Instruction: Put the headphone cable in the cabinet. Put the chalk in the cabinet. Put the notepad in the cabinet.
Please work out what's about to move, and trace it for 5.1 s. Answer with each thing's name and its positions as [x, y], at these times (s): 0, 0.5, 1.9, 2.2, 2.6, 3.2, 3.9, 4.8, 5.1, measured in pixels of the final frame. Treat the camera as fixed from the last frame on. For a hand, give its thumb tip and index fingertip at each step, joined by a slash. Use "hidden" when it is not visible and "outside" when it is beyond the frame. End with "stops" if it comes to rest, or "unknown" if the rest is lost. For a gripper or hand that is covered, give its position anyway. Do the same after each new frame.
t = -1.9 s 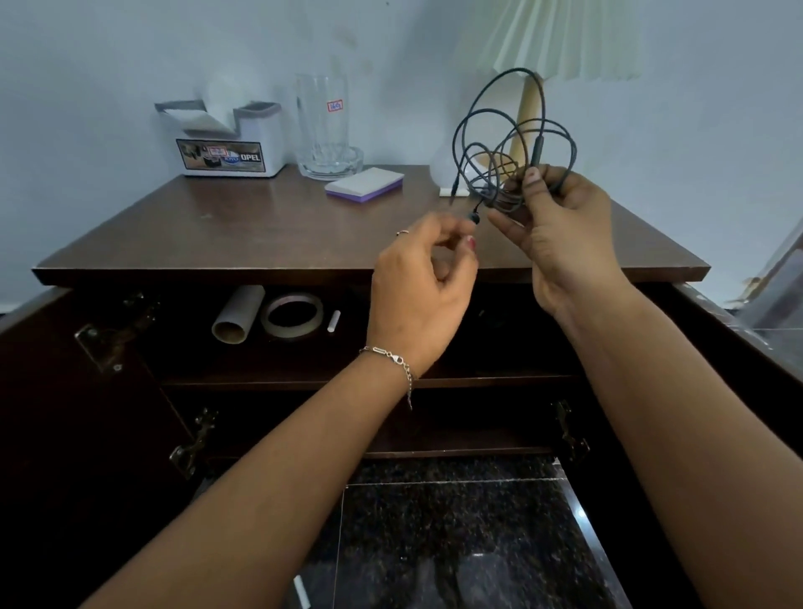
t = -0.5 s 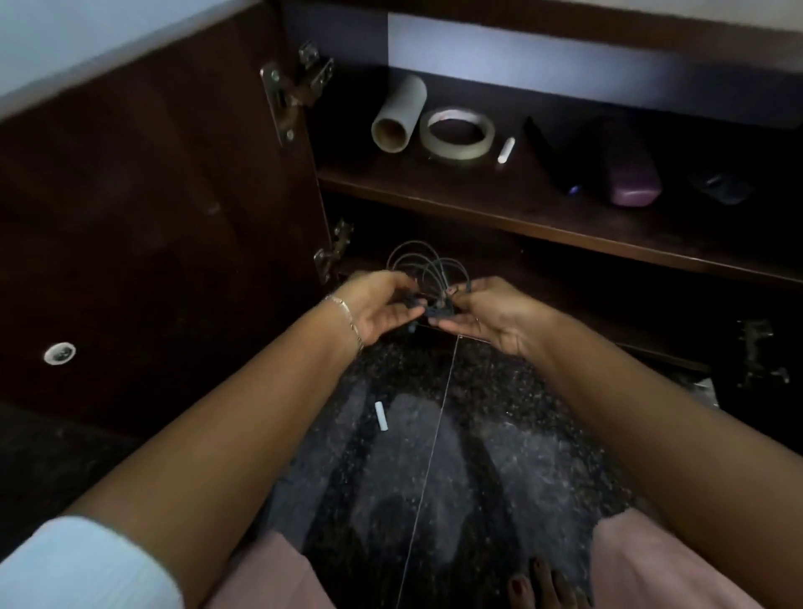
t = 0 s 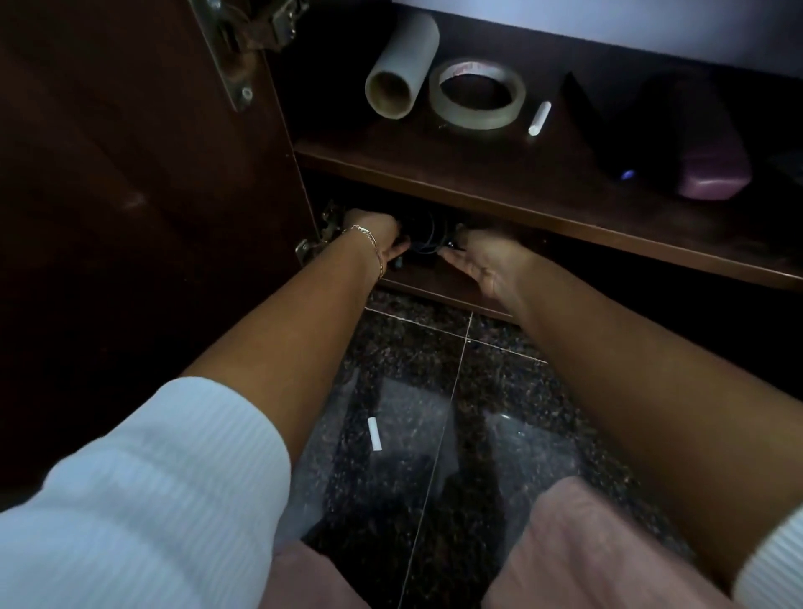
black headphone cable: [424, 236] [410, 245] stops
white chalk stick: [374, 433] [374, 433] [530, 236] [590, 121] [587, 130] stops
right hand: [454, 234]/[449, 225] [459, 243]/[456, 235] [560, 260]/[557, 239] [633, 129]/[639, 107] [595, 132]/[608, 121] [642, 144]/[672, 120] outside outside outside

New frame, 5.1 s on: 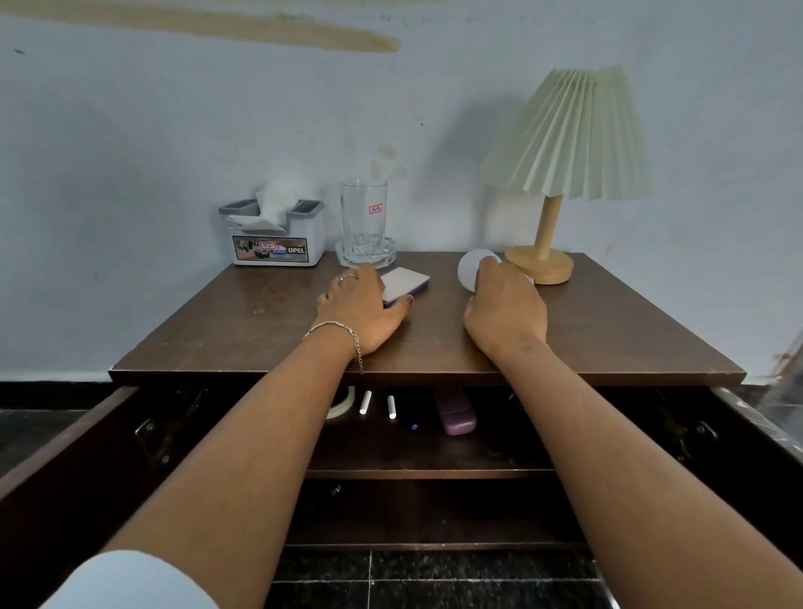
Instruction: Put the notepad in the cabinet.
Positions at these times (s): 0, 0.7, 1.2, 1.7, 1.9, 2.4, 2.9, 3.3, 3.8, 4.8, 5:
white chalk stick: hidden [492, 281] [494, 294] [448, 352] [433, 408] [382, 430] [374, 425] [381, 420] stops
white and purple notepad: [400, 285] [393, 283] [389, 311] [373, 361] [335, 442] [311, 526] [312, 529] [334, 549] [365, 558] [374, 495] [382, 500]
left hand: [409, 295]/[375, 285] [393, 289]/[364, 272] [401, 342]/[382, 303] [341, 360]/[331, 342] [296, 443]/[291, 425] [283, 531]/[275, 517] [287, 532]/[279, 517] [313, 549]/[305, 536] [347, 564]/[340, 545] [360, 528]/[365, 525] [360, 528]/[367, 525]
right hand: [482, 294]/[486, 274] [494, 276]/[497, 283] [494, 287]/[497, 295] [465, 359]/[472, 362] [446, 415]/[453, 418] [394, 434]/[393, 427] [377, 421]/[382, 413] [388, 449]/[406, 479] [376, 561]/[372, 564] [394, 512]/[393, 502] [395, 514]/[399, 510]

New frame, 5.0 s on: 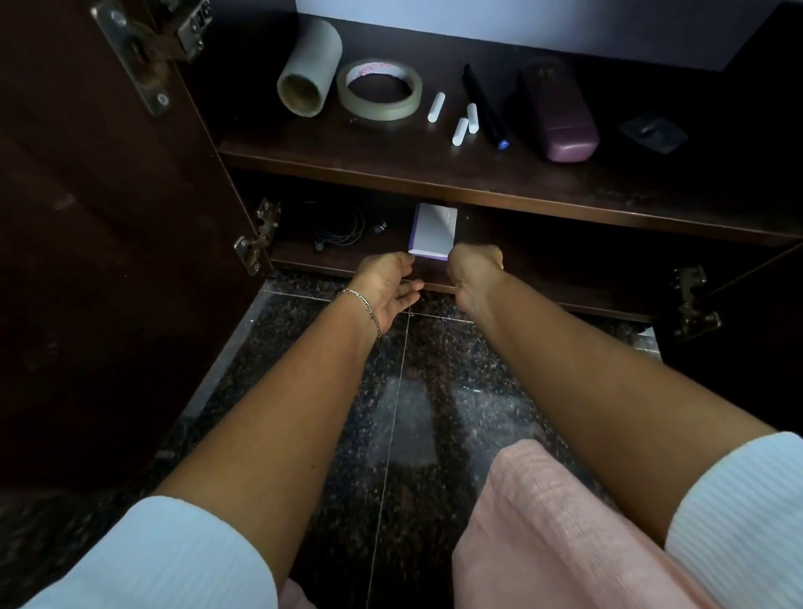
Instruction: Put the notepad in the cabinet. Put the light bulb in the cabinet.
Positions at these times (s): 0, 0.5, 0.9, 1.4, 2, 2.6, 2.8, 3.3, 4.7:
white light bulb: outside outside outside outside outside outside outside [544, 277] [515, 230]
left hand: [411, 260]/[417, 261] [474, 194]/[479, 180] outside outside outside outside outside [522, 240]/[528, 252] [460, 268]/[457, 270]
right hand: [450, 255]/[457, 250] [520, 214]/[519, 197] [777, 25]/outside outside outside outside outside [582, 312]/[588, 290] [528, 254]/[530, 256]

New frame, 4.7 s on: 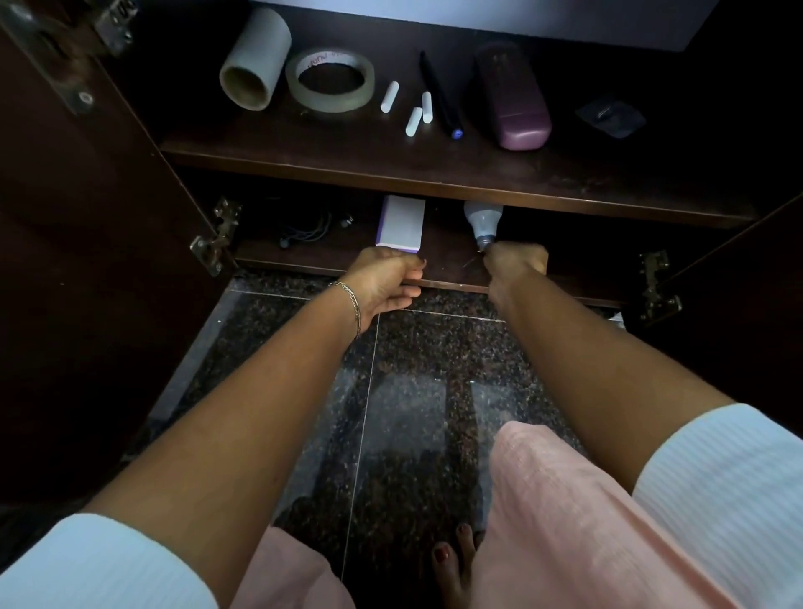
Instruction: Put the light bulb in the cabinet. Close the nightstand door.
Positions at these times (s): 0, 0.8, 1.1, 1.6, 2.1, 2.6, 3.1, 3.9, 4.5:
dark wooden cabinet door: [88, 264] [88, 264] [88, 264] [230, 283] [288, 223] [304, 187] [268, 167] stops
dark wooden cabinet door: [734, 326] [734, 326] [734, 326] [734, 326] [734, 326] [734, 326] [734, 326] [767, 399] [616, 323]
left hand: [423, 262]/[421, 263] [307, 242]/[295, 218] unknown
right hand: [496, 244]/[500, 246] [342, 275]/[334, 277] outside unknown

